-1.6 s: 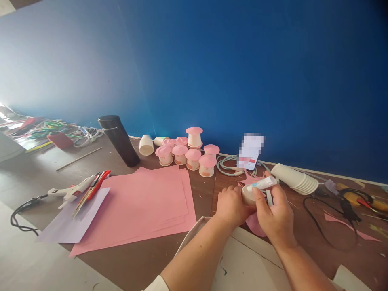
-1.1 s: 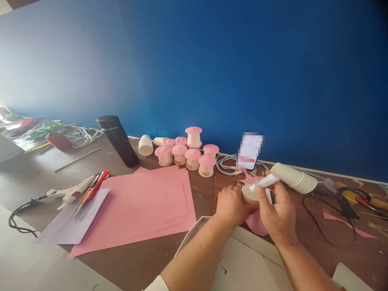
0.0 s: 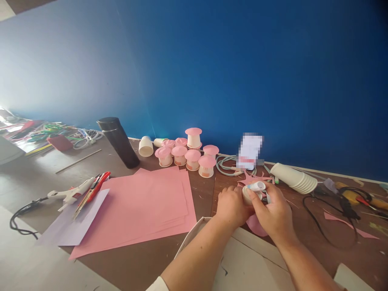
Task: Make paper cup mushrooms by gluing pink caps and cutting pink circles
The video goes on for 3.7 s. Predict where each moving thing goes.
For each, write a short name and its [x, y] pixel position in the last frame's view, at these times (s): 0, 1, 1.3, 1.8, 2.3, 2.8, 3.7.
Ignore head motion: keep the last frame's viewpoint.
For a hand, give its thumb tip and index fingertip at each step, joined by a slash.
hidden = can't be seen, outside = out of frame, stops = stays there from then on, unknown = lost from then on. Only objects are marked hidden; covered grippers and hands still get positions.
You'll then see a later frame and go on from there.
white glue tube: [256, 187] [256, 183] [277, 183] [258, 184] [257, 183] [257, 183] [277, 184]
left hand: [255, 204]/[244, 195] [257, 205]/[244, 196] [261, 209]/[243, 194] [257, 202]/[244, 196] [258, 204]/[245, 196] [257, 204]/[244, 196] [261, 210]/[244, 194]
right hand: [249, 189]/[254, 185] [251, 189]/[253, 185] [269, 185]/[270, 174] [253, 189]/[255, 182] [253, 189]/[254, 182] [252, 190]/[255, 182] [270, 187]/[270, 178]

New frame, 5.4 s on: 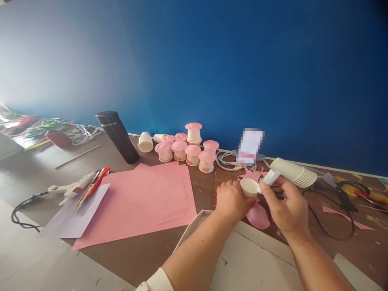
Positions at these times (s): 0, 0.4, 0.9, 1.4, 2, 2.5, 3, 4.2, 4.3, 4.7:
white glue tube: [269, 179] [264, 182] [263, 181] [259, 175] [276, 176] [255, 179] [274, 179] [261, 182] [259, 183] [262, 184]
right hand: [259, 185]/[263, 179] [258, 187]/[261, 182] [256, 184]/[257, 177] [253, 179]/[255, 173] [270, 175]/[270, 168] [249, 185]/[250, 179] [277, 176]/[268, 173] [257, 187]/[259, 180] stops

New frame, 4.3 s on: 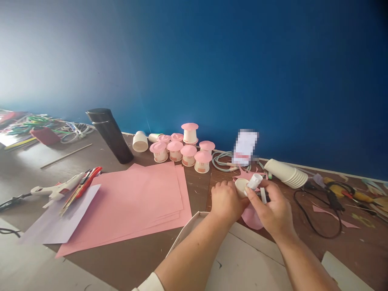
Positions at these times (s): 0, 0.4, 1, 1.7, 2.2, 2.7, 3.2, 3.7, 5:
white glue tube: [253, 184] [256, 184] [272, 182] [269, 179] [249, 176] [254, 175] [260, 176] [260, 177] [257, 177]
right hand: [249, 188]/[254, 182] [251, 188]/[255, 182] [266, 180]/[267, 176] [261, 180]/[264, 176] [244, 179]/[245, 172] [248, 176]/[249, 171] [252, 176]/[254, 171] [252, 174]/[255, 170] [250, 178]/[252, 173]

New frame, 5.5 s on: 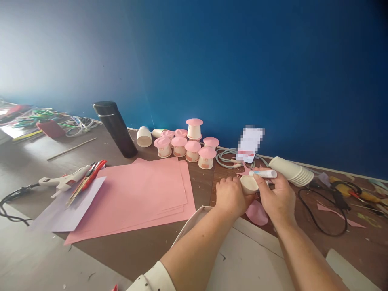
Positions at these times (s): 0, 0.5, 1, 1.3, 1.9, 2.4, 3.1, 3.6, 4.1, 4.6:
white glue tube: [263, 174] [264, 175] [265, 175] [260, 174] [264, 176] [256, 176] [262, 175] [260, 174] [258, 175] [276, 176]
right hand: [256, 174]/[258, 169] [259, 175]/[259, 169] [258, 175]/[260, 168] [254, 175]/[255, 169] [258, 177]/[260, 167] [249, 180]/[252, 173] [254, 178]/[257, 168] [253, 177]/[256, 169] [252, 182]/[254, 173] [271, 176]/[272, 166]

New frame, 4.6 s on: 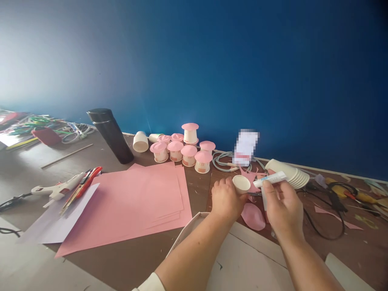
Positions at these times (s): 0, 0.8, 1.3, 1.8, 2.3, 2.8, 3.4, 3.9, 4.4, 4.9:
white glue tube: [270, 179] [275, 170] [260, 163] [257, 166] [263, 166] [258, 165] [247, 164] [255, 163] [260, 164] [250, 166]
white paper cup: [241, 186] [220, 167] [237, 173] stops
left hand: [248, 194]/[234, 183] [229, 172]/[216, 163] [239, 180]/[230, 173] [241, 178]/[229, 173] [240, 180]/[230, 173] [244, 178]/[232, 174] [240, 177]/[234, 175] [243, 178]/[234, 173] [244, 181]/[234, 173] [243, 178]/[233, 175]
right hand: [265, 179]/[267, 169] [269, 171]/[272, 162] [254, 165]/[254, 159] [251, 170]/[249, 165] [256, 168]/[257, 161] [251, 170]/[252, 164] [243, 167]/[244, 163] [250, 168]/[250, 160] [254, 167]/[254, 159] [247, 171]/[246, 163]

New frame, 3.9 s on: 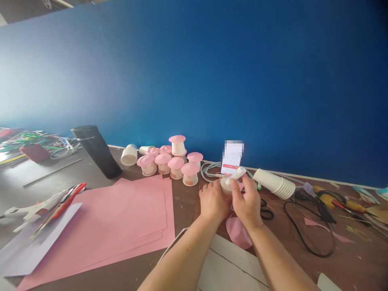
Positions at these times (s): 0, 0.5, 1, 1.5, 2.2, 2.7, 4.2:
white glue tube: [236, 175] [241, 175] [233, 178] [238, 177] [261, 189] [267, 186] [261, 191]
left hand: [229, 190]/[221, 185] [230, 193]/[221, 186] [229, 190]/[220, 188] [230, 192]/[220, 187] [232, 193]/[212, 175] [247, 212]/[246, 213] [235, 219]/[235, 216]
right hand: [232, 180]/[232, 172] [236, 179]/[237, 171] [230, 184]/[229, 175] [235, 182]/[235, 174] [256, 186]/[254, 185] [263, 185]/[261, 183] [255, 190]/[258, 190]

